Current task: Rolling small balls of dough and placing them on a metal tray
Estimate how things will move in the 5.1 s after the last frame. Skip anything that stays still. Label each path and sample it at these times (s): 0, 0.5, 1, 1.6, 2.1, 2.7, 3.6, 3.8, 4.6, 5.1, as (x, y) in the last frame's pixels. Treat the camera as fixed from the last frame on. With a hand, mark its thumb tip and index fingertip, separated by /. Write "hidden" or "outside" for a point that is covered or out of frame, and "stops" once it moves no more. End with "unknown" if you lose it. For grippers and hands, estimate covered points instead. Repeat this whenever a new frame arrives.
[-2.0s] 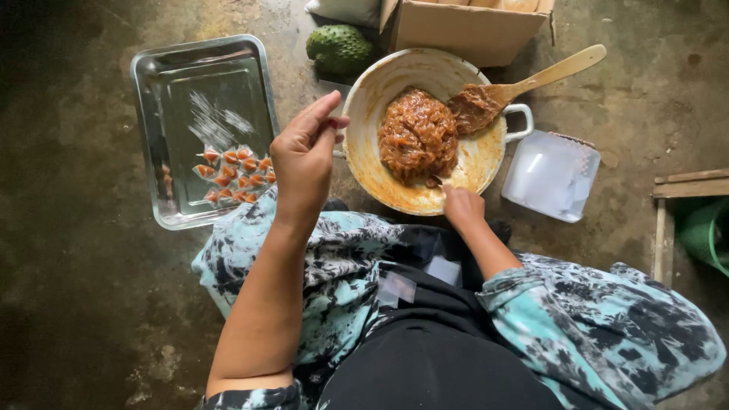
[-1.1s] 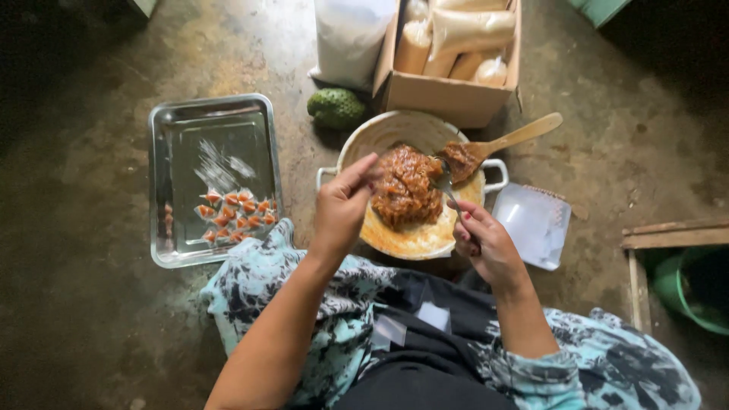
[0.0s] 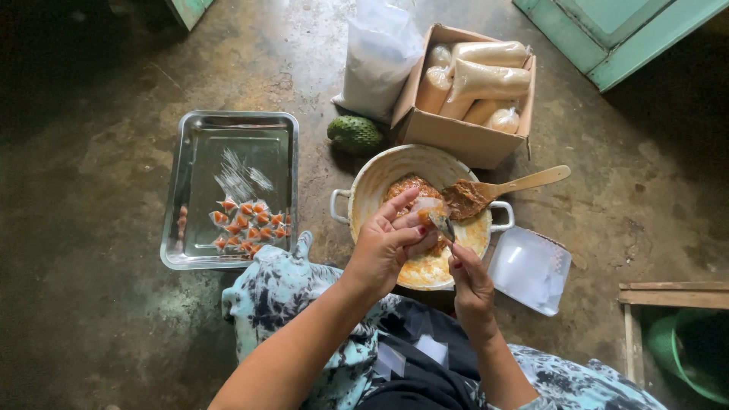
small metal spoon: (447, 231) (461, 232) (454, 220) (464, 224) (458, 221) (465, 222) (440, 267) (429, 262) (429, 278) (429, 278)
clear wrapper with orange dough ball: (425, 214) (425, 219) (426, 226) (429, 225) (427, 228) (430, 228) (406, 203) (404, 203) (407, 205) (416, 205)
square translucent plastic container: (530, 270) (530, 270) (530, 270) (530, 270) (530, 270) (530, 270) (530, 270) (530, 270) (531, 268) (513, 276)
left hand: (424, 230)/(417, 193) (416, 231)/(408, 190) (419, 242)/(415, 193) (417, 239)/(415, 189) (413, 243)/(415, 193) (414, 240)/(413, 191) (401, 223)/(388, 177) (396, 222)/(384, 177) (402, 223)/(389, 180) (409, 224)/(398, 180)
right hand: (452, 263)/(453, 243) (466, 259)/(469, 239) (471, 246)/(468, 227) (477, 258)/(471, 235) (475, 259)/(467, 235) (480, 258)/(474, 235) (449, 278)/(445, 275) (434, 276)/(431, 274) (485, 299)/(480, 294) (473, 307)/(467, 301)

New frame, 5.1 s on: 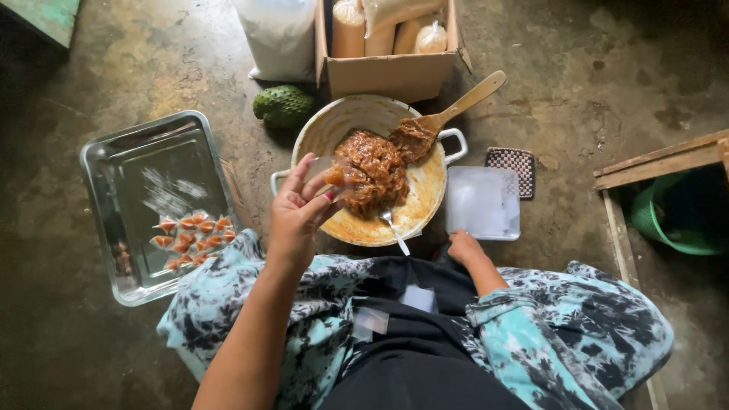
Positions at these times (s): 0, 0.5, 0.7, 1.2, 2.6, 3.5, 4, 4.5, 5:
clear wrapper with orange dough ball: (335, 175) (365, 198) (375, 214) (392, 246) (382, 258) (399, 280) (386, 279) (390, 273) (387, 263)
square translucent plastic container: (483, 203) (477, 218) stops
left hand: (332, 198)/(310, 155) (354, 214)/(348, 183) (363, 230)/(360, 202) (374, 242)/(380, 234) (388, 272)/(387, 240) (392, 284)/(398, 258) (392, 293)/(386, 260) (378, 262)/(393, 249) (372, 253)/(380, 247)
right hand: (454, 244)/(449, 240) (418, 218)/(403, 210) (400, 230)/(395, 215) (411, 252)/(403, 234) (404, 274)/(405, 272) (419, 291)/(365, 226) (408, 278)/(382, 208) (402, 266)/(402, 268) (406, 259)/(402, 230)

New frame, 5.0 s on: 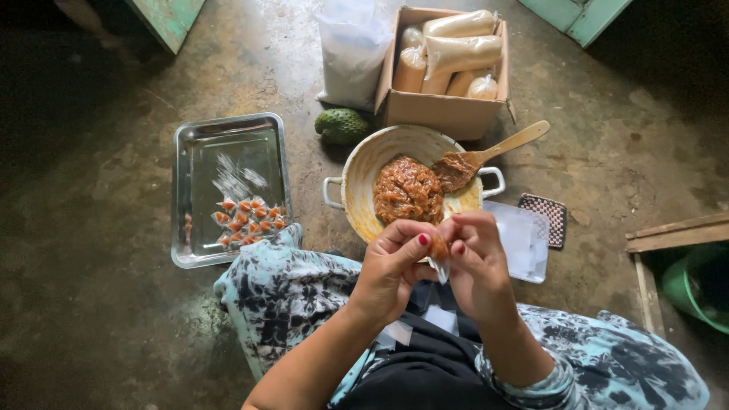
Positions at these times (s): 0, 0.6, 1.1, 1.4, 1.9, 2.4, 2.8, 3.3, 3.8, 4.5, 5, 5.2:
left hand: (427, 237)/(433, 235) (425, 236)/(431, 224) (430, 246)/(432, 233) (434, 253)/(431, 243) (433, 251)/(437, 240) (438, 257)/(436, 241) (440, 261)/(435, 247) (437, 259)/(437, 251) (399, 241)/(424, 246) (440, 266)/(438, 252) (442, 264)/(437, 256) (439, 252)/(435, 242)
right hand: (459, 244)/(457, 219) (446, 248)/(444, 224) (450, 253)/(446, 231) (448, 257)/(451, 247) (482, 259)/(451, 237) (453, 256)/(453, 245) (452, 258)/(446, 251) (452, 257)/(446, 255) (454, 246)/(447, 244) (457, 262)/(452, 255) (450, 263)/(450, 256) (451, 251)/(447, 247)

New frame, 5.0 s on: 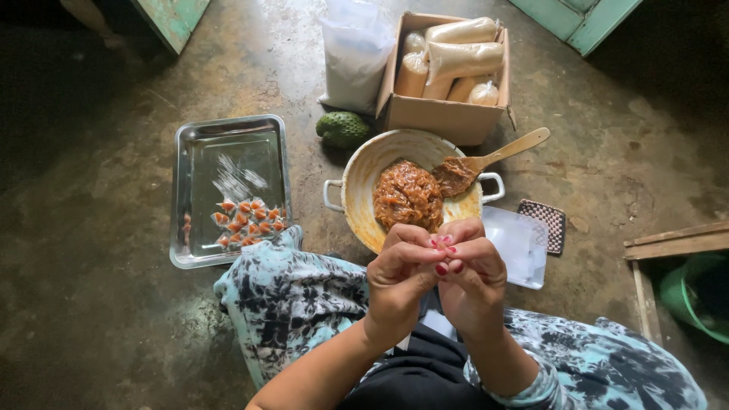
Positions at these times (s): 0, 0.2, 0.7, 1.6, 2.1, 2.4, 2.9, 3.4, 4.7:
clear wrapper with orange dough ball: (448, 259) (444, 248) (429, 228) (433, 232) (447, 251) stops
left hand: (444, 267)/(439, 258) (441, 255)/(437, 245) (420, 230)/(423, 218) (421, 232)/(417, 211) (445, 257)/(444, 248) (445, 255)/(445, 246) (442, 246)/(444, 230) (445, 252)/(444, 235) (429, 248)/(438, 243)
right hand: (451, 266)/(452, 259) (453, 254)/(449, 250) (437, 227)/(440, 214) (457, 240)/(444, 222) (459, 257)/(458, 251) (459, 257)/(459, 251) (461, 238)/(445, 222) (455, 249)/(454, 243) (456, 251)/(454, 245)

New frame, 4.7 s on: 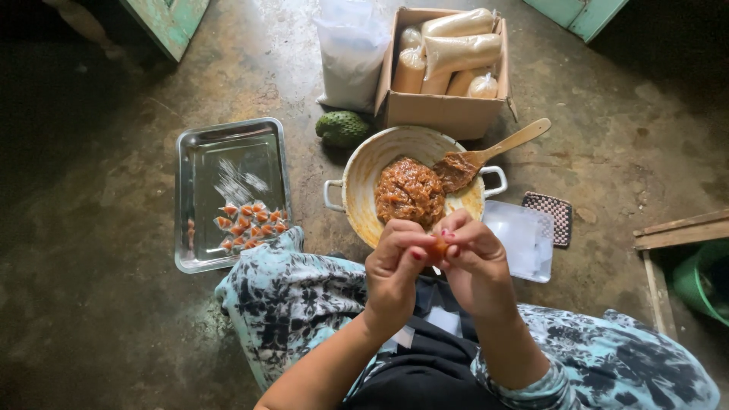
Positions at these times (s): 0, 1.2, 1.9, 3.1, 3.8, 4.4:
small metal spoon: (428, 257) (428, 257) (428, 257) (416, 225) stops
clear wrapper with orange dough ball: (439, 248) (333, 204) hidden (205, 233) stops
left hand: (422, 246)/(432, 240) (318, 216)/(326, 209) (187, 214)/(183, 209) (401, 339)/(406, 332) (404, 338)/(407, 336) (408, 332)/(418, 323)
right hand: (451, 247)/(449, 242) (476, 237)/(470, 218) (442, 278)/(445, 267) (425, 238)/(422, 239) (431, 241)/(421, 237) (433, 240)/(421, 238)

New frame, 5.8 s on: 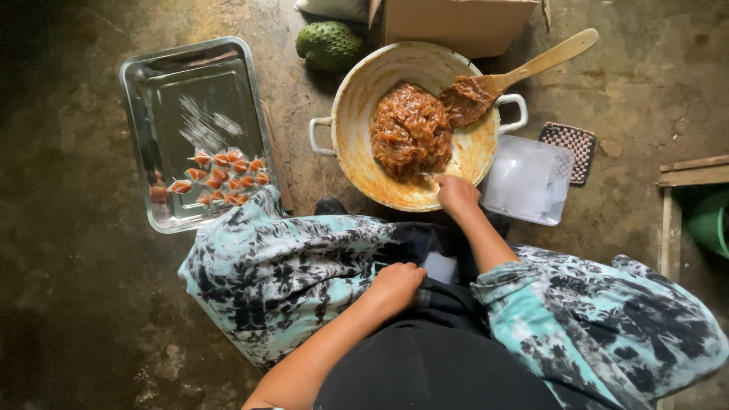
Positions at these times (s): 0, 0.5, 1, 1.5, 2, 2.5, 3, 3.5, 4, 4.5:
small metal spoon: (431, 178) (431, 177) (420, 184) (415, 184) (437, 176) (422, 182) (421, 179) (425, 179) (440, 169) (451, 169)
clear plastic wrapper: hidden hidden hidden hidden hidden hidden hidden hidden (422, 285) (407, 233)
left hand: (411, 282)/(418, 278) (411, 284)/(420, 278) (413, 285)/(419, 279) (412, 279)/(419, 278) (412, 281)/(419, 278) (415, 281)/(421, 281) (421, 277)/(427, 280) (419, 277)/(441, 264) (411, 279)/(422, 273) (399, 233)/(415, 214)
right hand: (445, 184)/(433, 180) (446, 184)/(435, 182) (435, 191)/(425, 190) (432, 188)/(420, 189) (449, 185)/(441, 181) (435, 189)/(426, 187) (431, 197)/(423, 191) (433, 196)/(431, 189) (460, 182)/(453, 174) (471, 197)/(457, 186)

